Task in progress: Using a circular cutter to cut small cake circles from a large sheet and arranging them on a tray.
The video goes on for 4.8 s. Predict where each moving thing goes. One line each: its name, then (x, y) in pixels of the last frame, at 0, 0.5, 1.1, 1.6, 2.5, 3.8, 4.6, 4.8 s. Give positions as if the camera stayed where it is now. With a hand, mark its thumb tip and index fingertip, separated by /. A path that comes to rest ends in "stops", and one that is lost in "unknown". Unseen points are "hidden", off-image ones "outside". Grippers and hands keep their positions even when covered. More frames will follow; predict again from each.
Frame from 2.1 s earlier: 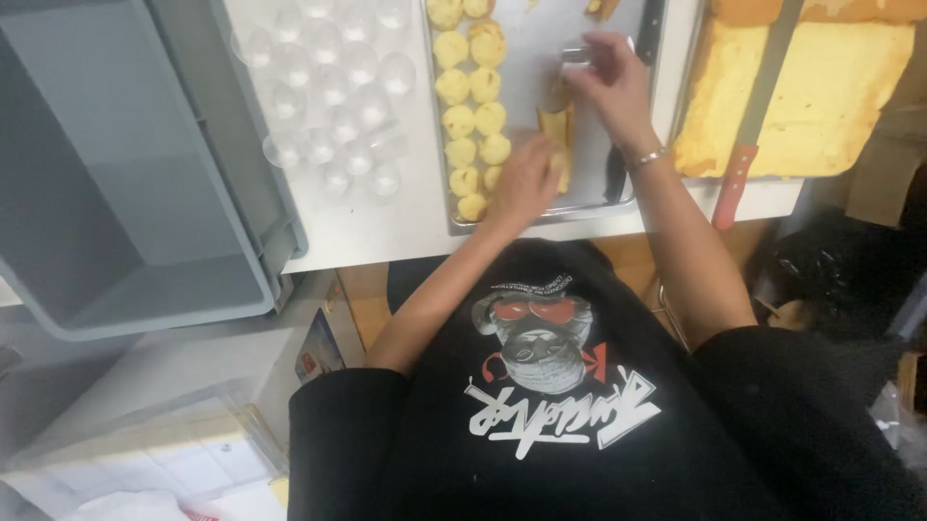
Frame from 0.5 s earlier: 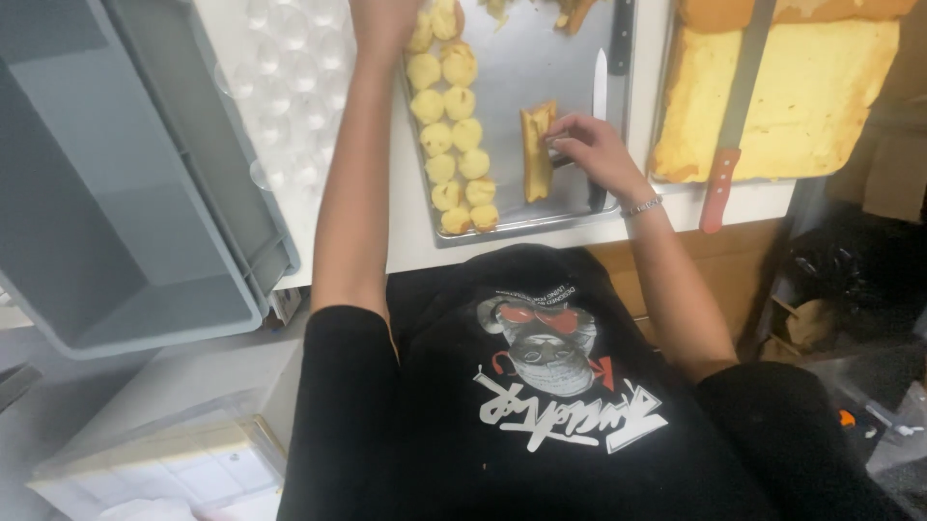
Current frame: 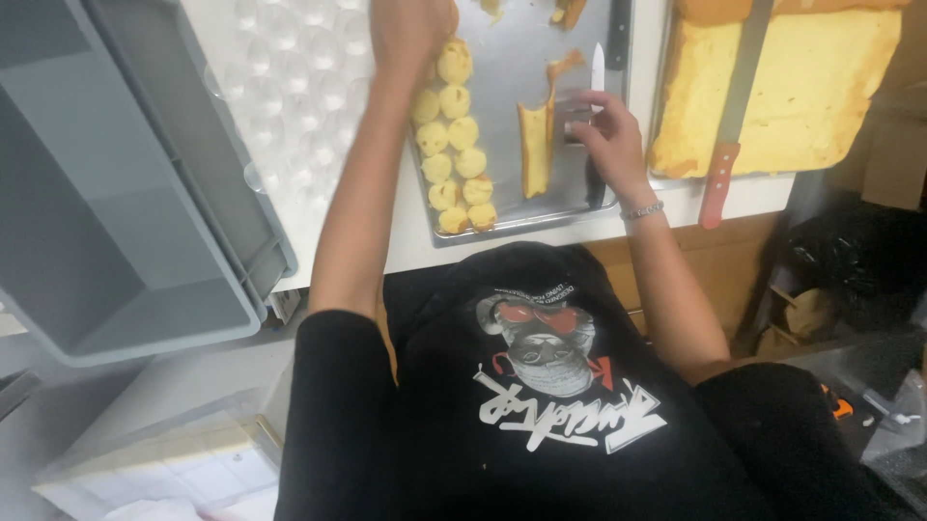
round metal cutter: (577, 122) (540, 131) hidden hidden (521, 131) (558, 164) hidden hidden
short cake strip: (536, 151) (535, 164) (537, 178) (538, 187) (528, 170) stops
left hand: outside (536, 191)/(522, 191) (532, 191)/(519, 191) (523, 196)/(519, 197) (509, 185)/(510, 183) unknown
right hand: (576, 128)/(578, 100) (533, 156)/(539, 111) (496, 101)/(513, 47) (507, 95)/(529, 37) (518, 152)/(523, 111) (547, 185)/(565, 144) (508, 127)/(536, 75) (496, 131)/(514, 76)

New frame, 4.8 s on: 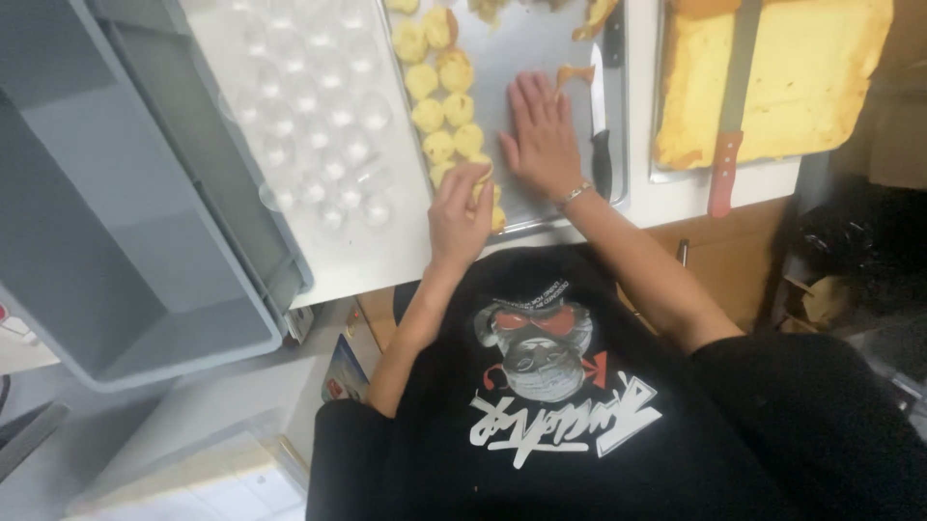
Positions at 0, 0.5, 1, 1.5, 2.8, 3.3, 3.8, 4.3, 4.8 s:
round metal cutter: hidden hidden (512, 137) (568, 137) (594, 164) (558, 119) (600, 67) (581, 123) (538, 99)
short cake strip: (535, 173) (535, 173) (535, 173) hidden (556, 50) hidden hidden hidden hidden
long cake strip: hidden hidden hidden hidden hidden hidden outside (533, 117) (517, 146)
thin brown crust scrap: (575, 74) (575, 74) (575, 74) (575, 74) (575, 74) (575, 74) (576, 47) (585, 39) (585, 39)
small cake circle: hidden hidden (509, 137) (545, 136) hidden hidden hidden hidden hidden
left hand: (490, 184)/(488, 165) (487, 194)/(487, 177) (491, 199)/(492, 186) (559, 165)/(538, 124) (540, 47)/(530, 36) outside outside (531, 93)/(524, 48) (496, 165)/(494, 136)
right hand: (502, 137)/(516, 83) (499, 111)/(525, 66) (519, 108)/(526, 78) (579, 137)/(558, 135) (591, 153)/(591, 150) (541, 122)/(539, 90) (615, 40)/(596, 50) (574, 132)/(592, 99) (529, 122)/(541, 76)

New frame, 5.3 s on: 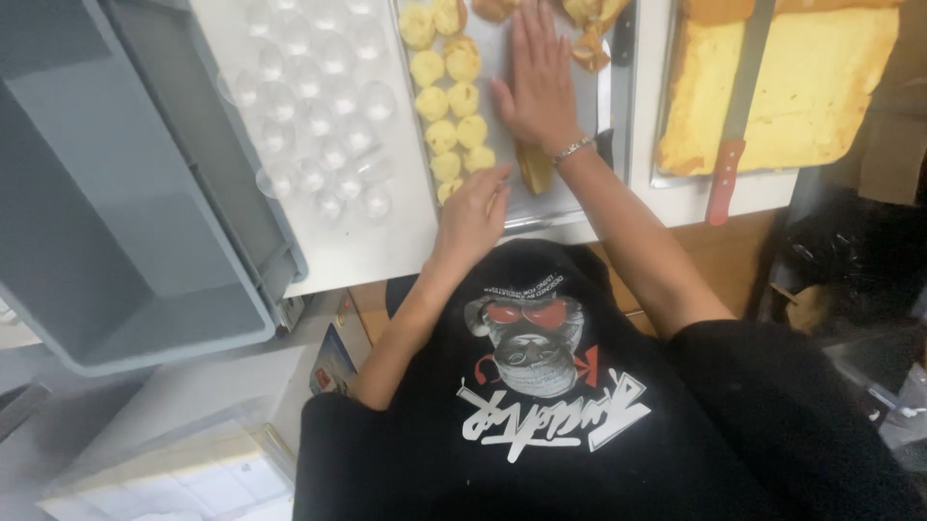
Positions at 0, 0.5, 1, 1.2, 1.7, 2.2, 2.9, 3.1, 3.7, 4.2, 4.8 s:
round metal cutter: hidden hidden hidden hidden (524, 95) (592, 116) (595, 111) (559, 142) (546, 147) (545, 148) hidden
long cake strip: (533, 162) (533, 162) (533, 162) (497, 145) (498, 145) (509, 131) (533, 156) (542, 160) (540, 168) stops
small cake circle: hidden hidden hidden hidden (523, 96) (561, 117) hidden hidden hidden hidden hidden
left hand: (504, 192)/(508, 166) (494, 198)/(498, 177) (495, 217)/(500, 200) (496, 220)/(499, 207) (508, 200)/(510, 184) (581, 133)/(566, 96) (514, 151)/(516, 144) (536, 175)/(525, 163) (526, 175)/(518, 164) (517, 169)/(518, 167) (460, 170)/(466, 162)
right hand: (491, 80)/(521, 10) (507, 83)/(523, 24) (477, 77)/(489, 13) (515, 36)/outside (522, 110)/(517, 77) (610, 120)/(579, 112) (597, 114)/(610, 91) (547, 159)/(557, 117) (537, 172)/(544, 128) (526, 157)/(542, 104) (511, 125)/(509, 65)

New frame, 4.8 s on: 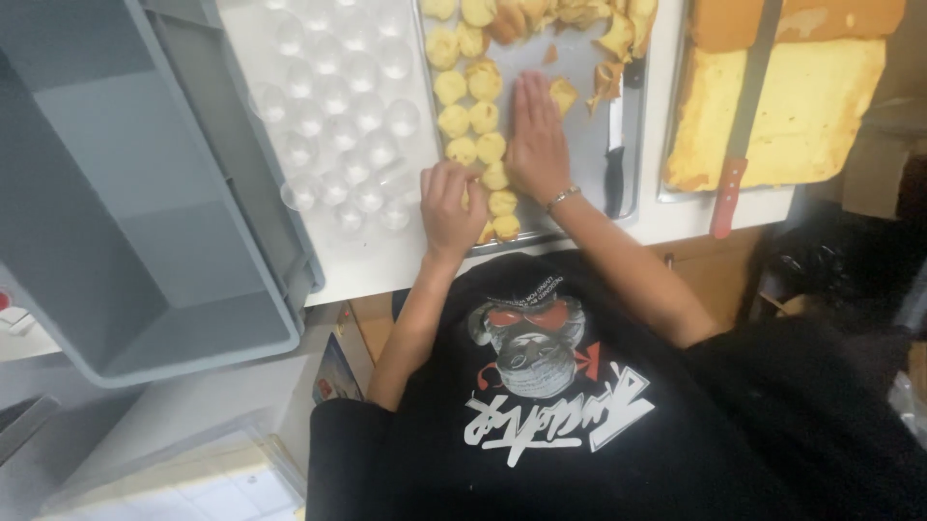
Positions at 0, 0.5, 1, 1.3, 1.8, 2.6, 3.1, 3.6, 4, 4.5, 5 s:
round metal cutter: hidden hidden (547, 161) (604, 166) (652, 184) (635, 183) hidden hidden hidden hidden hidden
long cake strip: (541, 178) (541, 178) (541, 178) (568, 163) (574, 150) (578, 155) (588, 116) (583, 29) hidden hidden hidden
yellow cake offcut: (562, 94) (562, 94) (562, 94) (562, 94) (562, 94) (562, 94) (600, 104) (605, 35) (615, 28) hidden hidden
small cake circle: hidden hidden (547, 156) (586, 151) (613, 163) hidden hidden hidden hidden hidden hidden
left hand: (470, 183)/(476, 174) (439, 199)/(442, 188) (509, 208)/(513, 194) (573, 191)/(561, 154) (621, 191)/(615, 156) (572, 179)/(558, 154) (565, 113)/(560, 112) (562, 41)/(569, 5) (548, 33)/outside (546, 35)/(553, 3) (493, 209)/(493, 202)
right hand: (518, 137)/(516, 79) (512, 122)/(510, 73) (546, 170)/(550, 130) (579, 166)/(599, 132) (646, 166)/(617, 159) (604, 176)/(606, 173) (602, 102)/(614, 100) (605, 54)/(642, 7) (611, 95)/(643, 70) (614, 40)/(628, 28) (567, 108)/(581, 83)

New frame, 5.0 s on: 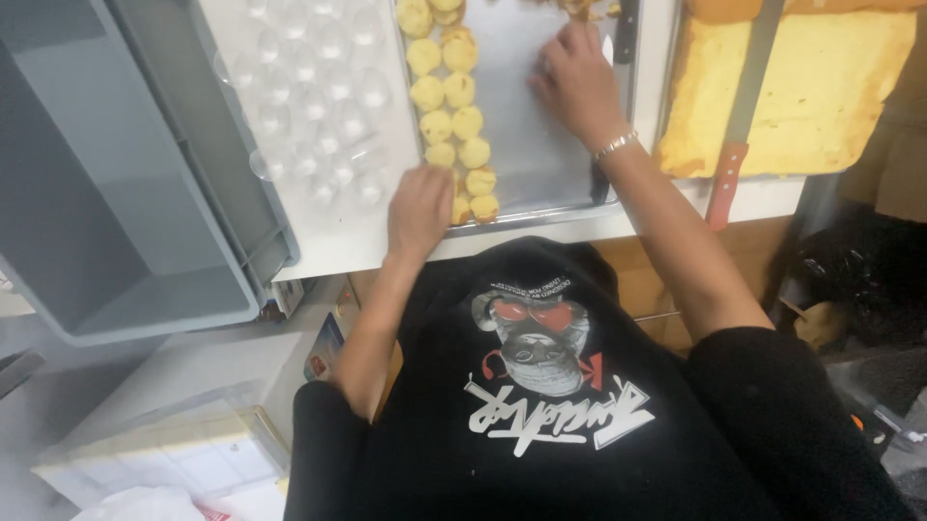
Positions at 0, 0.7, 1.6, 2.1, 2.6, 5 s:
small black-handled knife: (598, 159) (598, 159) (552, 179) (545, 170) hidden hidden
left hand: (448, 183)/(448, 176) (475, 176)/(454, 160) (478, 190)/(463, 175) (476, 180)/(460, 164) (464, 201)/(459, 191) (434, 201)/(432, 194)
right hand: (534, 83)/(547, 56) (558, 69)/(584, 36) (561, 202)/(566, 189) (554, 188)/(561, 172) outside unknown

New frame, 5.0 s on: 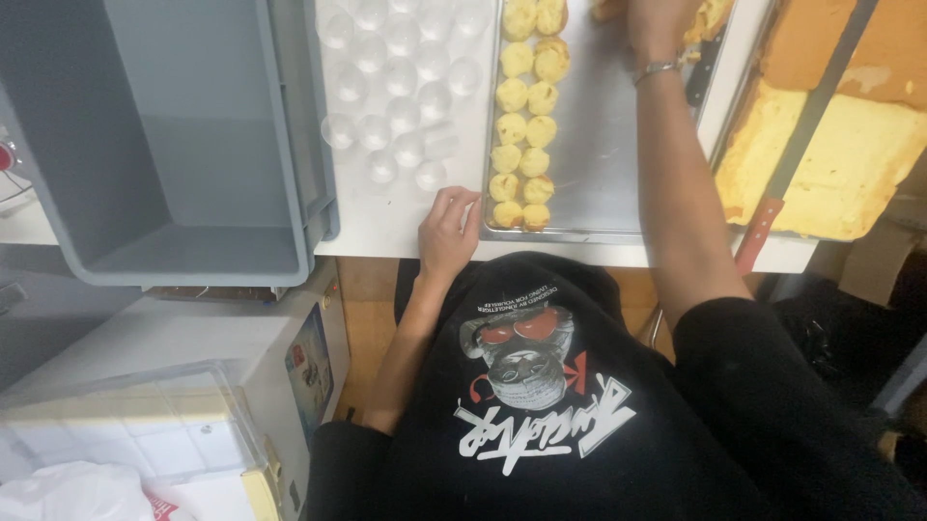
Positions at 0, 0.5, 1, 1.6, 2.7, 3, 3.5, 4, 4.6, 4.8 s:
small black-handled knife: hidden hidden (660, 28) (648, 151) (656, 156) (659, 156) (657, 153) (654, 162) stops
cake circle with browned side: hidden hidden hidden hidden (608, 114) (610, 110) (604, 108) (531, 132) (519, 126) (548, 119)
thin cake circle: hidden hidden hidden hidden hidden hidden hidden hidden (610, 17) (632, 74)

